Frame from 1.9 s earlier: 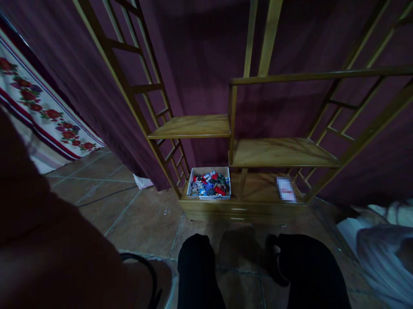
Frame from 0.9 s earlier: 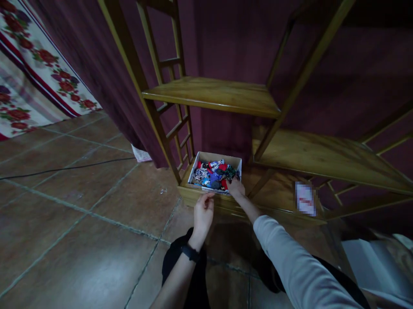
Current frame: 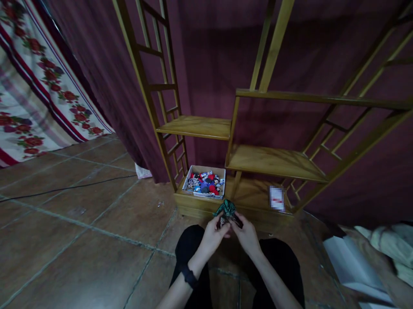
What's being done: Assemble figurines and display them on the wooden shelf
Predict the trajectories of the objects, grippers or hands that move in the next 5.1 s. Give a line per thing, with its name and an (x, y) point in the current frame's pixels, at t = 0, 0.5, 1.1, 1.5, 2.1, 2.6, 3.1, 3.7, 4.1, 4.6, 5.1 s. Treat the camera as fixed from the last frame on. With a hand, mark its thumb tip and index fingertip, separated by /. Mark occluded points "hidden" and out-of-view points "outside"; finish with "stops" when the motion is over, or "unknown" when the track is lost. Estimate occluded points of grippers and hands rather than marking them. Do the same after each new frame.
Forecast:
green and dark purple figurine: (226, 211) (245, 228) (252, 233) (248, 232) (244, 225) (231, 220) (233, 223) (235, 216) stops
left hand: (230, 223)/(228, 213) (239, 250)/(237, 229) (211, 262)/(210, 241) (203, 252)/(204, 234) (183, 244)/(184, 237) (226, 224)/(231, 224) (230, 229)/(234, 225) (234, 223)/(236, 221) (233, 224)/(234, 218) (230, 222)/(231, 219) (229, 218)/(230, 217)
right hand: (232, 222)/(232, 211) (245, 240)/(242, 232) (252, 247)/(248, 238) (248, 246)/(244, 236) (243, 237)/(241, 230) (235, 233)/(233, 225) (237, 234)/(235, 225) (240, 229)/(237, 219) stops

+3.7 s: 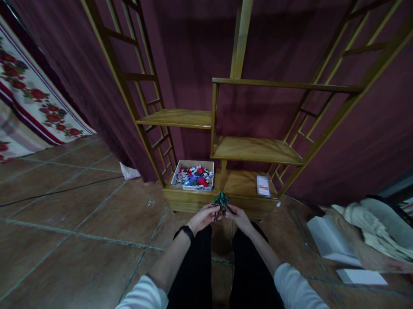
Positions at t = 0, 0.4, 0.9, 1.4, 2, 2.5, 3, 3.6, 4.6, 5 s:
left hand: (220, 208)/(222, 206) (219, 210)/(221, 205) (216, 209)/(218, 206) (216, 205)/(217, 204) stops

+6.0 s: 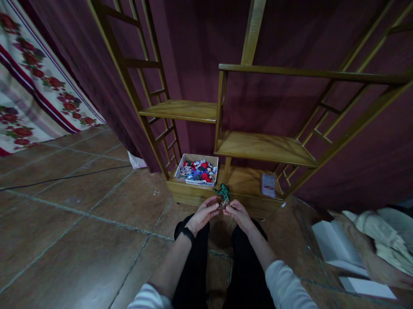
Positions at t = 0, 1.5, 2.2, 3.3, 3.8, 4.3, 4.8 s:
left hand: (218, 206)/(218, 198) (219, 205)/(220, 201) (215, 201)/(218, 200) (224, 207)/(224, 201) (223, 208)/(223, 201) (224, 208)/(224, 200) (225, 211)/(225, 203)
right hand: (228, 208)/(230, 208) (233, 206)/(233, 202) (236, 204)/(233, 203) (236, 206)/(233, 201) (235, 207)/(229, 206) (236, 212)/(232, 202) (231, 211)/(232, 199)

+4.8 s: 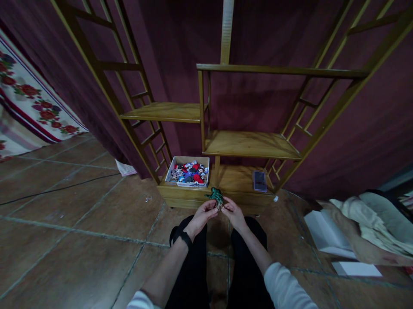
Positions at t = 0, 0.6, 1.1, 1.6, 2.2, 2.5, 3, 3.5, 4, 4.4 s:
left hand: (217, 210)/(216, 202) (216, 208)/(217, 202) (215, 206)/(217, 204) (216, 207)/(216, 204) (212, 205)/(213, 202) (212, 205)/(212, 204) (212, 205)/(210, 200) (214, 205)/(212, 200) (212, 203)/(210, 203) (210, 203)/(211, 200)
right hand: (223, 210)/(224, 197) (228, 206)/(227, 196) (228, 207)/(226, 202) (224, 206)/(224, 200) (222, 209)/(221, 205) (221, 210)/(221, 206) (221, 213)/(223, 205) (224, 213)/(224, 204) (221, 211)/(221, 204) (221, 212)/(221, 202)

